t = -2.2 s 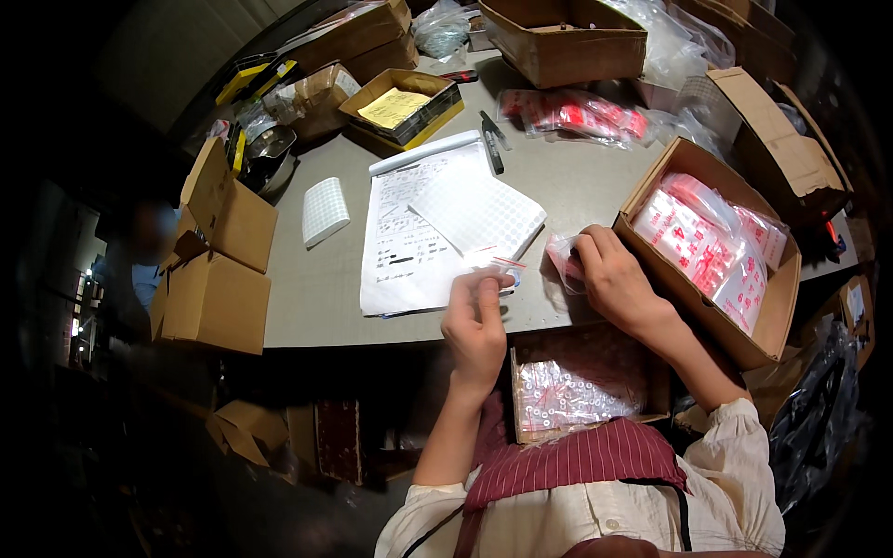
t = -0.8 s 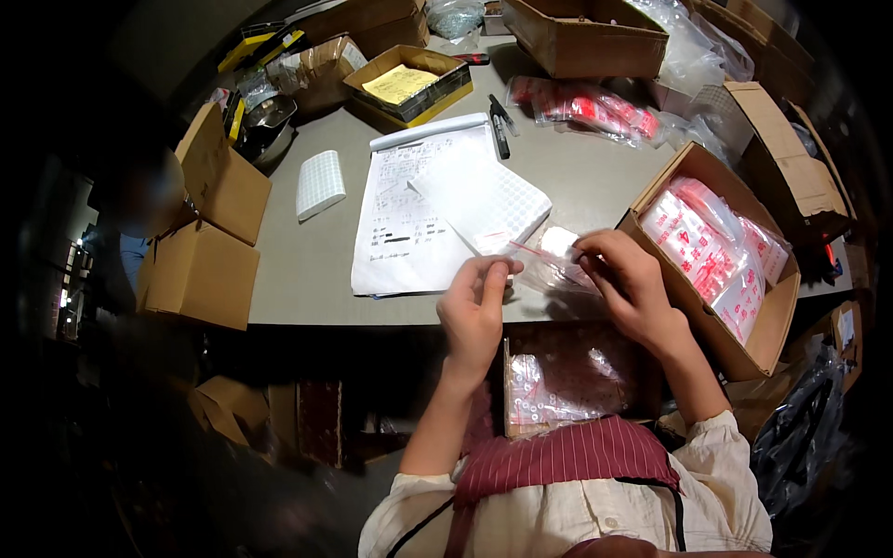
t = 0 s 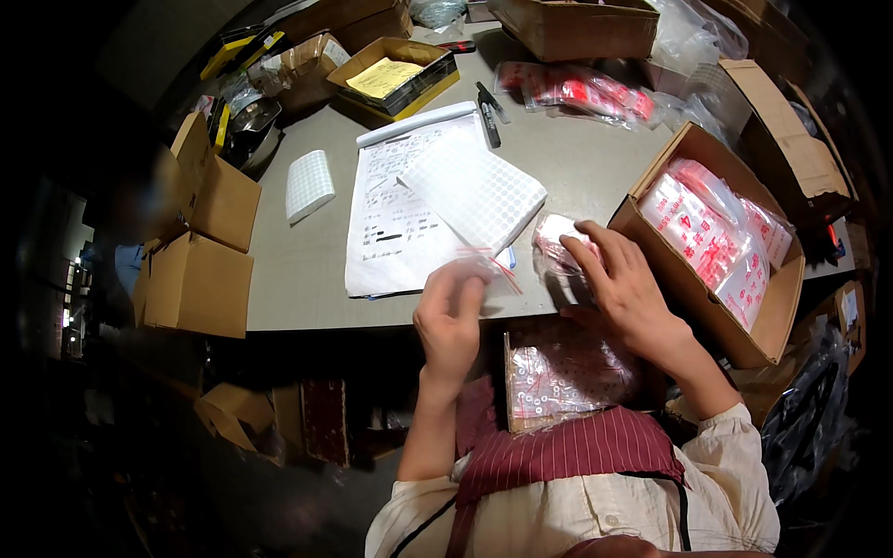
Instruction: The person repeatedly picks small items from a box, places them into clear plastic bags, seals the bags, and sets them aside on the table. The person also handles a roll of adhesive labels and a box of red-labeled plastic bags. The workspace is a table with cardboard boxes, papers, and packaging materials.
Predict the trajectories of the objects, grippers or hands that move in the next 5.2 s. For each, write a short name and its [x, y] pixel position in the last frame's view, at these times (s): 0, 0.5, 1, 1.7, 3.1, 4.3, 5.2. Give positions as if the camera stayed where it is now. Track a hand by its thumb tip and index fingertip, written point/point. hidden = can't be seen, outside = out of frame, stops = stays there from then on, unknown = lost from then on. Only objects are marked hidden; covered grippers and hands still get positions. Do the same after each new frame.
small clear zip bags with washers: [486, 271] [539, 260] [545, 242] [539, 263] [546, 275] [555, 294] [552, 260]
red-printed packet of empty zip bags: [561, 244] [581, 270] [574, 265] [571, 271] [575, 282] [599, 323] hidden
left hand: [474, 280]/[481, 278] [531, 276]/[533, 270] [544, 259]/[550, 254] [538, 268]/[536, 256] [546, 281]/[544, 271] [543, 302]/[551, 294] [550, 262]/[556, 253]
right hand: [598, 283]/[571, 241] [616, 265]/[605, 248] [596, 276]/[592, 255] [576, 250]/[572, 236] [577, 268]/[581, 255] [644, 328]/[650, 309] [713, 344]/[724, 341]

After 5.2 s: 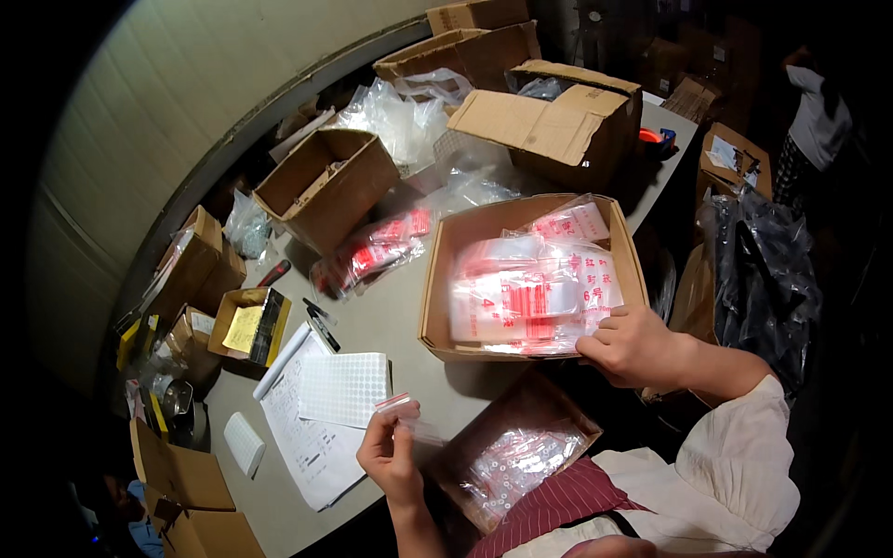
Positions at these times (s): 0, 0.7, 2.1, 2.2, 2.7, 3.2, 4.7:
cardboard box of red-labeled plastic bags: [532, 279] [555, 101] [512, 76] stops
small clear zip bags with washers: [407, 418] [327, 443] [289, 427] [285, 416] [281, 413] [299, 418] [289, 411]
large sheet of white round labels: [343, 389] [343, 389] [353, 404] [348, 405] [340, 412] [340, 412] [370, 434]
left hand: [406, 422]/[408, 411] [326, 448]/[332, 440] [284, 434]/[287, 430] [277, 425]/[281, 419] [282, 423]/[289, 423] [284, 415]/[292, 408] [281, 420]/[288, 415]
right hand: [593, 358]/[598, 351] [654, 154]/[662, 121] [312, 406]/[304, 409] [314, 406]/[308, 407] [292, 390]/[285, 388] [296, 408]/[283, 402] [339, 390]/[329, 374]

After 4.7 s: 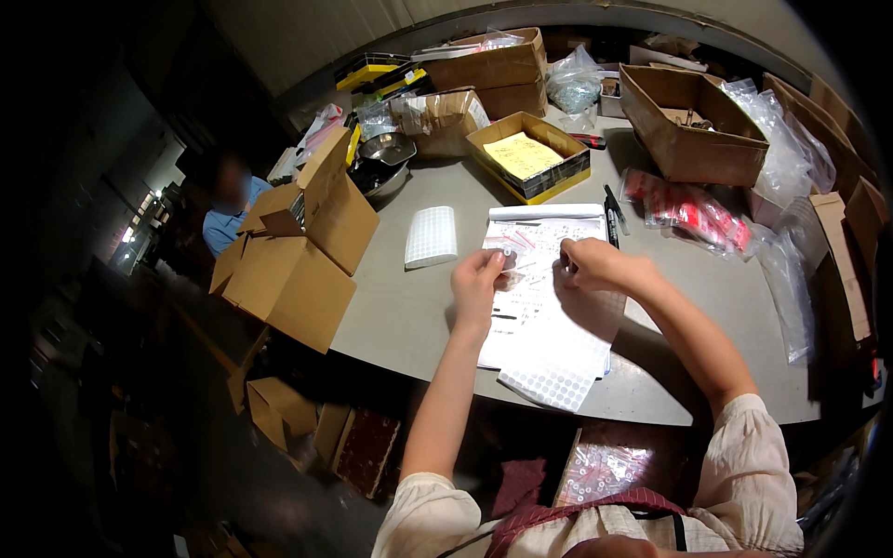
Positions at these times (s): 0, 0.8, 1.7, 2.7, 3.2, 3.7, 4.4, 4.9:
small clear zip bags with washers: [513, 255] [543, 283] [543, 276] [531, 271] [532, 276] [520, 257] [525, 261] [531, 271]
left hand: [500, 255]/[508, 257] [528, 280]/[532, 275] [525, 275]/[531, 271] [538, 270]/[543, 265] [533, 272]/[542, 264] [522, 268]/[524, 247] [532, 270]/[509, 234] [529, 276]/[506, 240]
right hand: [568, 282]/[570, 261] [558, 271]/[561, 256] [564, 240]/[565, 239] [541, 261]/[542, 254] [542, 276]/[540, 268] [538, 257]/[532, 236] [539, 267]/[533, 240] [553, 239]/[552, 203]

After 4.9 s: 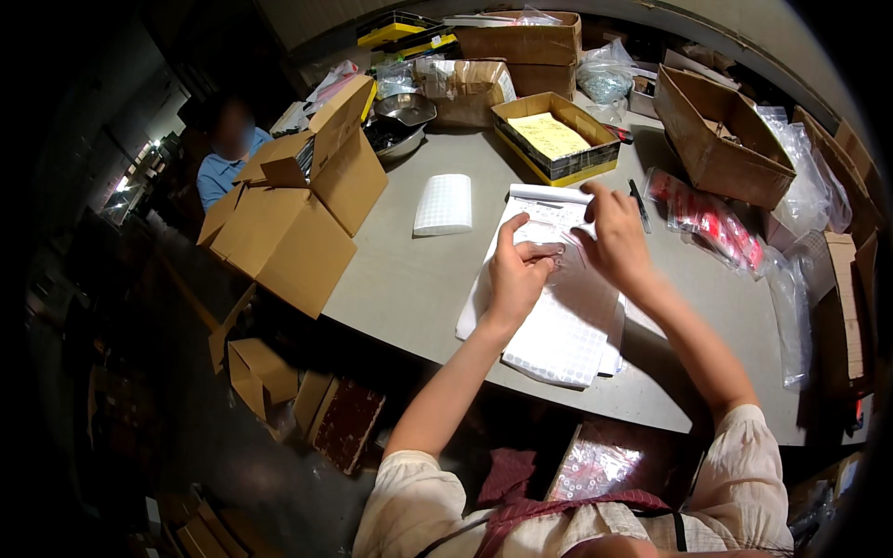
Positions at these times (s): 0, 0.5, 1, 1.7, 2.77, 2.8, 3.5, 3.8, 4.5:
small clear zip bags with washers: [550, 255] [559, 249] [554, 247] [556, 256] [524, 222] [524, 223] [527, 255] [533, 248] [620, 332]
small curled stack of white label sheets: [444, 205] [444, 205] [444, 205] [444, 205] [444, 205] [444, 205] [454, 199] [475, 194] [660, 238]
left hand: [547, 260]/[527, 219] [557, 256]/[553, 228] [544, 242]/[542, 234] [540, 239]/[542, 240] [512, 232]/[526, 233] [514, 232]/[529, 234] [535, 245]/[530, 249] [528, 252]/[533, 255] [605, 320]/[618, 313]
right hand: [579, 226]/[585, 189] [569, 252]/[568, 228] [573, 255]/[568, 224] [570, 261]/[575, 262] [548, 220]/[551, 227] [547, 218]/[549, 225] [464, 216]/[447, 192] [500, 176]/[492, 161] [682, 250]/[669, 236]

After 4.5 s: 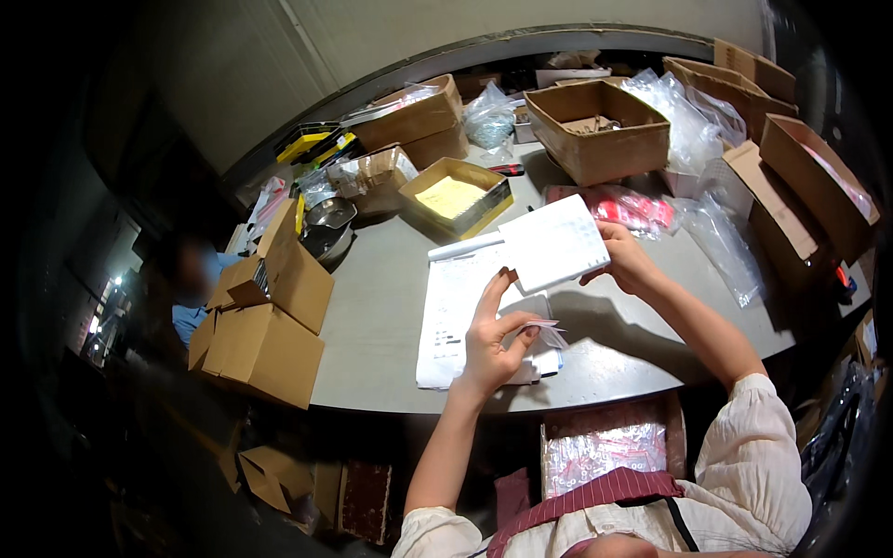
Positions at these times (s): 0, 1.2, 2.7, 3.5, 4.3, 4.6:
small clear zip bags with washers: [547, 333] [598, 344] [593, 350] stops
small curled stack of white label sheets: [554, 244] [628, 350] [615, 379] stops
left hand: [530, 329]/[538, 319] [586, 347]/[592, 339] [593, 356]/[591, 363] stops
right hand: [580, 245]/[566, 238] [631, 330]/[617, 314] [619, 363]/[622, 354] [607, 355]/[604, 339] [610, 355]/[610, 332] [606, 357]/[609, 333]

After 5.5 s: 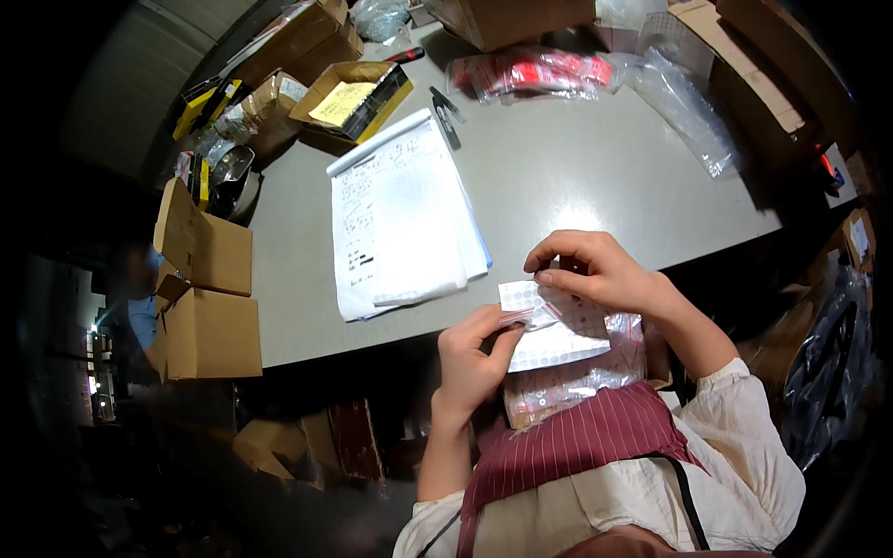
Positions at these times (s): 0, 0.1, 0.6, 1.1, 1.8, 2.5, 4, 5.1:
small clear zip bags with washers: [530, 318] [533, 328] [536, 341] [541, 322] [534, 304] [569, 309] hidden hidden
small curled stack of white label sheets: [553, 324] [552, 332] [553, 347] [569, 337] [568, 322] [546, 317] [632, 107] [464, 115]
left hand: [516, 330]/[518, 316] [513, 340]/[517, 326] [521, 347]/[527, 335] [536, 327]/[536, 313] [545, 313]/[537, 299] [520, 322]/[516, 304] [501, 364]/[488, 349] [510, 390]/[508, 362]
right hand: [548, 280]/[534, 267] [544, 291]/[532, 275] [533, 316]/[529, 296] [553, 288]/[548, 273] [550, 299]/[551, 282] [581, 304]/[581, 299] [672, 120]/[669, 124] [594, 385]/[581, 363]

